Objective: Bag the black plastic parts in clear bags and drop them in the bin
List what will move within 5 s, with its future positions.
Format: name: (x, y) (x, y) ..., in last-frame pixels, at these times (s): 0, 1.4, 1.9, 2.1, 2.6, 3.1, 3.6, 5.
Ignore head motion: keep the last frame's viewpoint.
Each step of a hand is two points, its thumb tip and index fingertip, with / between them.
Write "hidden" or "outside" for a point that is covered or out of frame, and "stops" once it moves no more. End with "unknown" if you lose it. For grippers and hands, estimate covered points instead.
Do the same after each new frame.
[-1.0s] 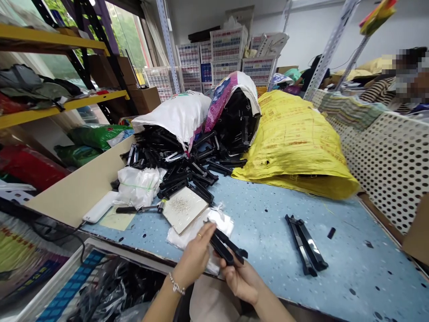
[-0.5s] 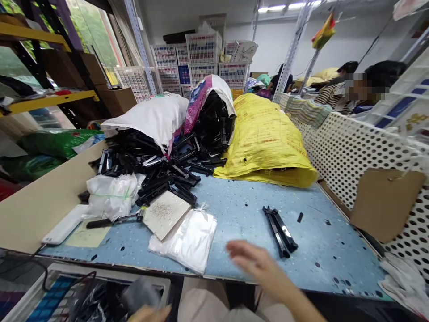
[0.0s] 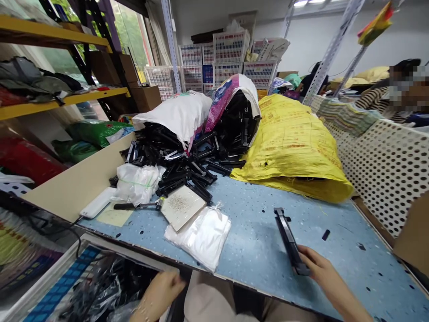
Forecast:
pair of black plastic parts: (290, 241) (225, 246) hidden hidden hidden hidden hidden hidden
pair of black plastic parts: hidden hidden hidden hidden hidden (225, 178) (267, 221) (267, 250)
left hand: (195, 270)/(192, 280) (208, 252)/(220, 226) unknown
right hand: (294, 252)/(288, 250) (231, 254)/(223, 259) (229, 265)/(223, 258) (249, 238)/(247, 233) (207, 197)/(206, 187) (237, 185)/(234, 184) (260, 226)/(250, 232) (246, 182)/(241, 177)

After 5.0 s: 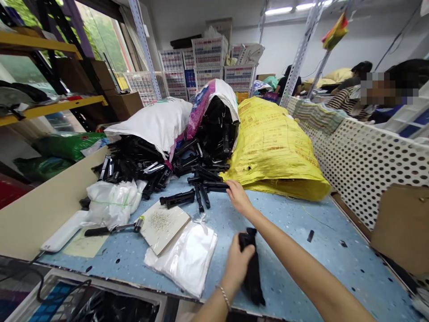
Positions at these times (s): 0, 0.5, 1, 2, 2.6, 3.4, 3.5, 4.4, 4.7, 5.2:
pair of black plastic parts: (251, 267) (253, 279) stops
pair of black plastic parts: (216, 186) (218, 220) (218, 239) (244, 288) stops
pair of black plastic parts: hidden (209, 182) (209, 182) (207, 212) (209, 243) (205, 238) (203, 246) (228, 291) stops
pair of black plastic parts: (202, 197) (202, 197) (202, 197) (202, 197) (202, 197) (202, 197) (202, 197) (221, 248) (212, 268) (207, 291)
left hand: (251, 247)/(245, 236) (216, 213)/(217, 205) (225, 219)/(223, 220) unknown
right hand: (229, 191)/(224, 186) (232, 219)/(228, 230) (236, 237)/(231, 241) (226, 225)/(221, 216) (227, 261)/(224, 255) (220, 244)/(220, 259) (215, 224)/(216, 233) (229, 225)/(228, 231) (229, 242)/(227, 238) (237, 268)/(236, 269)

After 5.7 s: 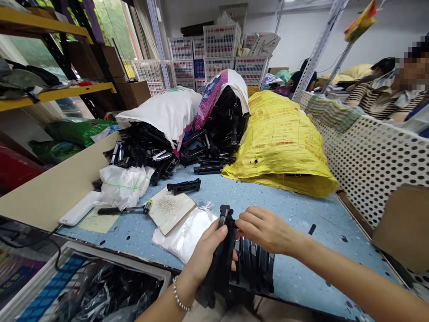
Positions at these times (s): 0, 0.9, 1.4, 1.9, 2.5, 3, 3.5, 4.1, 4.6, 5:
pair of black plastic parts: (266, 267) (266, 267) (266, 267) (282, 266) (300, 249) stops
pair of black plastic parts: (249, 265) (249, 265) (249, 265) (268, 260) (274, 244) (274, 244) (285, 249) stops
pair of black plastic parts: (239, 264) (239, 264) (239, 264) (239, 264) (239, 264) (239, 264) (265, 249) (264, 241) stops
pair of black plastic parts: (220, 255) (221, 258) (208, 226) (231, 242) (248, 242) stops
pair of black plastic parts: (184, 187) (184, 187) (184, 187) (184, 187) (196, 181) (223, 233) (219, 240) (226, 295) (231, 217) (211, 209)
left hand: (227, 226)/(233, 226) (230, 230)/(228, 221) (210, 205)/(214, 208) (230, 228)/(228, 217) (202, 187)/(200, 178) (230, 217)/(230, 220) (229, 226)/(226, 228) (227, 256)/(237, 287) (198, 234)/(193, 242) (197, 237)/(195, 243)
right hand: (240, 235)/(238, 232) (233, 230)/(235, 229) (220, 254)/(222, 250) (261, 239)/(256, 226) (266, 226)/(260, 218) (239, 214)/(234, 218) (255, 254)/(254, 238) (256, 294)/(242, 271) (234, 232)/(228, 229) (216, 221)/(209, 222)

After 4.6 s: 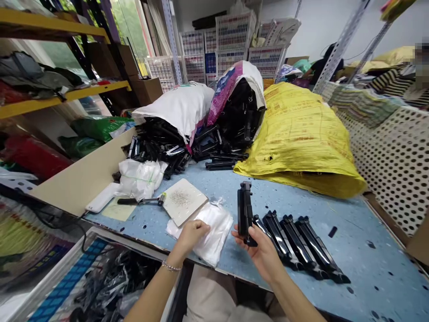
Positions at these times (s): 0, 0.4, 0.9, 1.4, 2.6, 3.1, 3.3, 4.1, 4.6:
pair of black plastic parts: (264, 234) (264, 234) (264, 234) (264, 234) (258, 244) (252, 233) (240, 213) (236, 210) (238, 208)
pair of black plastic parts: (245, 213) (224, 204) (227, 204) (219, 247) hidden hidden hidden hidden hidden
left hand: (211, 228)/(206, 234) (210, 230)/(208, 236) (204, 233)/(210, 235) (195, 234)/(203, 213) (185, 274)/(179, 293) (213, 231)/(206, 235) (212, 229)/(207, 233) (213, 238)/(212, 232) (214, 232)/(208, 234)
right hand: (249, 228)/(242, 225) (230, 215)/(223, 216) (230, 215)/(223, 217) (233, 252)/(218, 269) (269, 246)/(270, 244) (256, 238)/(254, 238) (237, 222)/(231, 225) (237, 218)/(234, 220) (238, 216)/(234, 219)

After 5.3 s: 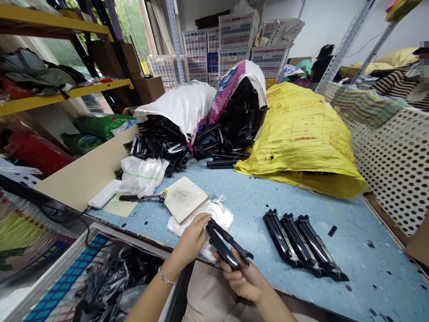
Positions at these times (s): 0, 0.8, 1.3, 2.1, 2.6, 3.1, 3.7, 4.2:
pair of black plastic parts: (301, 244) (301, 244) (301, 244) (301, 244) (301, 244) (301, 244) (301, 244) (264, 235)
pair of black plastic parts: (281, 238) (281, 238) (262, 239) (243, 235) (242, 238) (230, 241) (199, 278) hidden
pair of black plastic parts: (228, 243) (205, 266) hidden hidden hidden hidden hidden hidden
clear plastic bag: (212, 224) (204, 247) hidden hidden hidden hidden hidden hidden
clear plastic bag: hidden hidden hidden (210, 227) (210, 227) (211, 227) (197, 255) hidden
left hand: (204, 233)/(216, 218) (204, 307)/(217, 286) (187, 283)/(178, 298) (209, 229)/(206, 231) (212, 232)/(206, 227) (197, 229)/(207, 215) (199, 308)/(211, 288) unknown
right hand: (235, 249)/(221, 258) (232, 273)/(222, 260) (251, 250)/(234, 243) (248, 248)/(244, 249) (249, 249)/(239, 249) (239, 252)/(228, 255) (243, 257)/(238, 245) (273, 248)/(263, 244)

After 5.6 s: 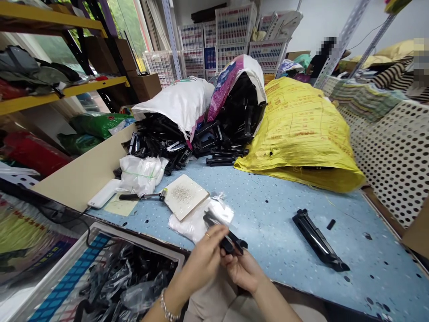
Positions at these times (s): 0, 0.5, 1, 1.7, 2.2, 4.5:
pair of black plastic parts: (320, 240) (320, 240) (281, 225) (249, 216) (236, 227) hidden
bunch of black plastic parts: (220, 160) (220, 160) (220, 160) (220, 160) hidden (245, 182)
right hand: (227, 244)/(223, 246) (282, 229)/(282, 219) (288, 238)/(286, 239) (254, 227)/(248, 223) (238, 237)/(233, 235) unknown

